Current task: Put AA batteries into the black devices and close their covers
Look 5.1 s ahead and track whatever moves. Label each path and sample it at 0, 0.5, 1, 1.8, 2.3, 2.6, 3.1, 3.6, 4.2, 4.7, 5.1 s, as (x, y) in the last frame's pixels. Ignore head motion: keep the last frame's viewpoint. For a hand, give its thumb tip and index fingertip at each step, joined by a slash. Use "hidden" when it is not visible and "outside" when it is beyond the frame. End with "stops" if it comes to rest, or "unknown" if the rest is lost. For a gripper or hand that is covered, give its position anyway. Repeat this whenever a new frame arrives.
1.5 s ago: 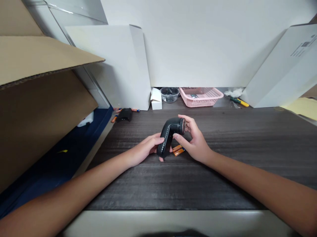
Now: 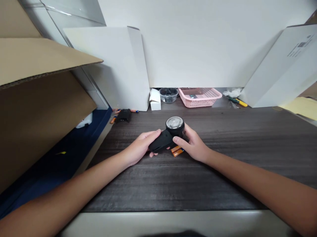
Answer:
black handheld lint remover: (167, 136) (172, 130) (173, 130) (169, 131) (166, 129) (159, 125) (157, 123) (157, 126) (161, 128) (163, 130) (157, 127)
black battery cover: (164, 140) (165, 138) (165, 139) (162, 139) (157, 141) (155, 139) (153, 157) stops
orange and blue AA battery: (176, 149) (176, 149) (176, 149) (176, 149) (176, 149) (176, 148) (176, 136) (176, 135) (163, 134) (160, 140) (154, 134)
orange and blue AA battery: (178, 152) (178, 152) (178, 152) (178, 152) (178, 152) (178, 152) (178, 152) (178, 152) (180, 145) (181, 141) (181, 138)
left hand: (162, 129)/(169, 137) (167, 140)/(170, 136) (167, 142)/(170, 139) (168, 144)/(161, 144) (166, 143)/(166, 136) (159, 131)/(160, 128) (158, 129)/(159, 126) (159, 136)/(159, 129) (162, 133)/(163, 130) (165, 132)/(165, 134) (160, 127)/(160, 128)
right hand: (173, 138)/(170, 128) (181, 127)/(179, 132) (176, 134)/(173, 131) (175, 133)/(171, 132) (176, 128)/(177, 138) (174, 152)/(173, 147) (177, 139)/(177, 135) (175, 135)/(178, 135) (171, 136)/(166, 136) (168, 137)/(164, 135) (180, 140)/(185, 139)

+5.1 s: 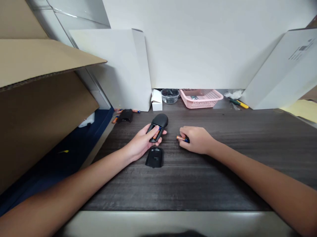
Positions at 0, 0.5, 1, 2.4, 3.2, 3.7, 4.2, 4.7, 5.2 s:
black handheld lint remover: (158, 127) (164, 128) (166, 128) (172, 133) (171, 134) (171, 135) (172, 133) (167, 132) (166, 130)
orange and blue AA battery: (156, 134) (163, 138) (162, 135) hidden hidden hidden hidden (162, 139) (162, 137)
orange and blue AA battery: (182, 139) (166, 137) (166, 135) hidden hidden hidden hidden (166, 141) (166, 143)
left hand: (162, 127)/(161, 128) (171, 147)/(166, 128) (168, 139)/(167, 129) (165, 140)/(170, 131) (160, 142)/(167, 132) (161, 143)/(168, 134) (165, 143)/(170, 134) (164, 132)/(171, 136) (168, 134)/(172, 131)
right hand: (181, 140)/(186, 140) (166, 141)/(170, 149) (171, 136)/(174, 145) (172, 136)/(171, 131) (171, 143)/(170, 131) (170, 144)/(172, 134) (169, 142)/(172, 135) (173, 137)/(177, 134) (170, 145)/(168, 145)

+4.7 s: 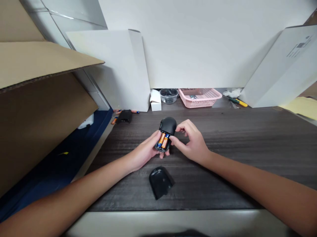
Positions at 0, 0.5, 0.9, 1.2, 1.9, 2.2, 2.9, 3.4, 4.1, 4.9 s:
black handheld lint remover: (166, 132) (165, 131) (162, 128) (166, 130) (166, 130) (159, 127) (161, 128) stops
orange and blue AA battery: (165, 142) (165, 143) (164, 138) (167, 144) (167, 143) (162, 136) (166, 138) stops
left hand: (163, 132)/(170, 137) (167, 134)/(171, 131) (166, 135)/(167, 129) (169, 140)/(172, 136) (169, 138)/(170, 136) (164, 130)/(164, 128) (168, 136)/(167, 133) (169, 137)/(168, 132) (168, 136)/(166, 131) (169, 140)/(167, 134)
right hand: (172, 137)/(176, 135) (170, 146)/(168, 146) (169, 139)/(171, 133) (168, 137)/(164, 132) (170, 140)/(167, 138) (168, 139)/(168, 123) (165, 146)/(167, 133) (165, 146)/(168, 134) (164, 147)/(167, 135) (167, 145)/(167, 134)

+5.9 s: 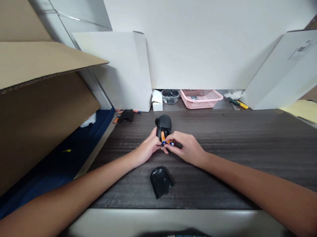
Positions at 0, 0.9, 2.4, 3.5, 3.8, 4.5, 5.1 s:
black handheld lint remover: (164, 128) (166, 129) (164, 129) (167, 130) (168, 130) (170, 131) (162, 129)
orange and blue AA battery: (170, 143) (176, 132) (178, 139) (169, 147) (168, 151) (173, 152) (179, 140)
left hand: (163, 144)/(167, 131) (167, 144)/(170, 132) (162, 143)/(166, 132) (165, 146)/(169, 135) (167, 143)/(169, 134) (164, 145)/(172, 134) (166, 133)/(166, 130)
right hand: (166, 147)/(166, 144) (174, 136)/(170, 132) (171, 141)/(165, 133) (169, 152)/(158, 142) (168, 154)/(157, 148) (172, 158)/(168, 158) (174, 144)/(167, 135)

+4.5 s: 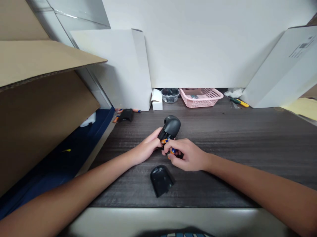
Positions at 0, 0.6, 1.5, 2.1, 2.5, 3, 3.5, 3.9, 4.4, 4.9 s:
black handheld lint remover: (170, 130) (162, 128) (163, 129) (163, 129) (163, 129) (161, 127) (159, 127) (164, 129) (166, 131) (167, 133)
orange and blue AA battery: (165, 141) (165, 138) (174, 138) (175, 137) (174, 137) (173, 140) (169, 139) (169, 134) (168, 137) (165, 136)
orange and blue AA battery: (173, 151) (179, 139) (178, 141) (179, 140) hidden hidden hidden hidden hidden hidden
left hand: (164, 144)/(172, 134) (166, 132)/(166, 129) (172, 143)/(168, 134) (173, 145)/(168, 131) (172, 145)/(167, 132) (169, 135)/(165, 130) (157, 122)/(162, 127) (166, 131)/(166, 133) (170, 136)/(169, 137) (173, 142)/(171, 138)
right hand: (172, 157)/(168, 157) (174, 143)/(167, 134) (171, 141)/(170, 140) (171, 141)/(172, 141) (170, 142)/(171, 141) (178, 140)/(175, 141) (171, 140)/(169, 139) (173, 137)/(169, 133) (171, 139)/(166, 137) (172, 142)/(162, 140)

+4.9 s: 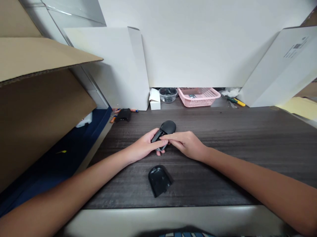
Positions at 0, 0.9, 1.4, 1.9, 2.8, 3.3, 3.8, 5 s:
black handheld lint remover: (165, 133) (157, 127) (162, 130) (165, 131) (164, 129) (168, 126) hidden (167, 133)
orange and blue AA battery: hidden (177, 138) (171, 134) (167, 138) (167, 136) (179, 134) hidden (181, 139)
left hand: (170, 141)/(169, 138) (162, 129)/(161, 129) (165, 134)/(165, 132) (171, 148)/(168, 138) (166, 137)/(166, 130) (167, 141)/(171, 132) (162, 137)/(163, 141) (165, 140)/(165, 126)
right hand: (169, 141)/(160, 140) (177, 140)/(172, 135) (172, 137)/(168, 132) (166, 150)/(163, 147) (170, 137)/(171, 117) (170, 135)/(171, 117) unknown

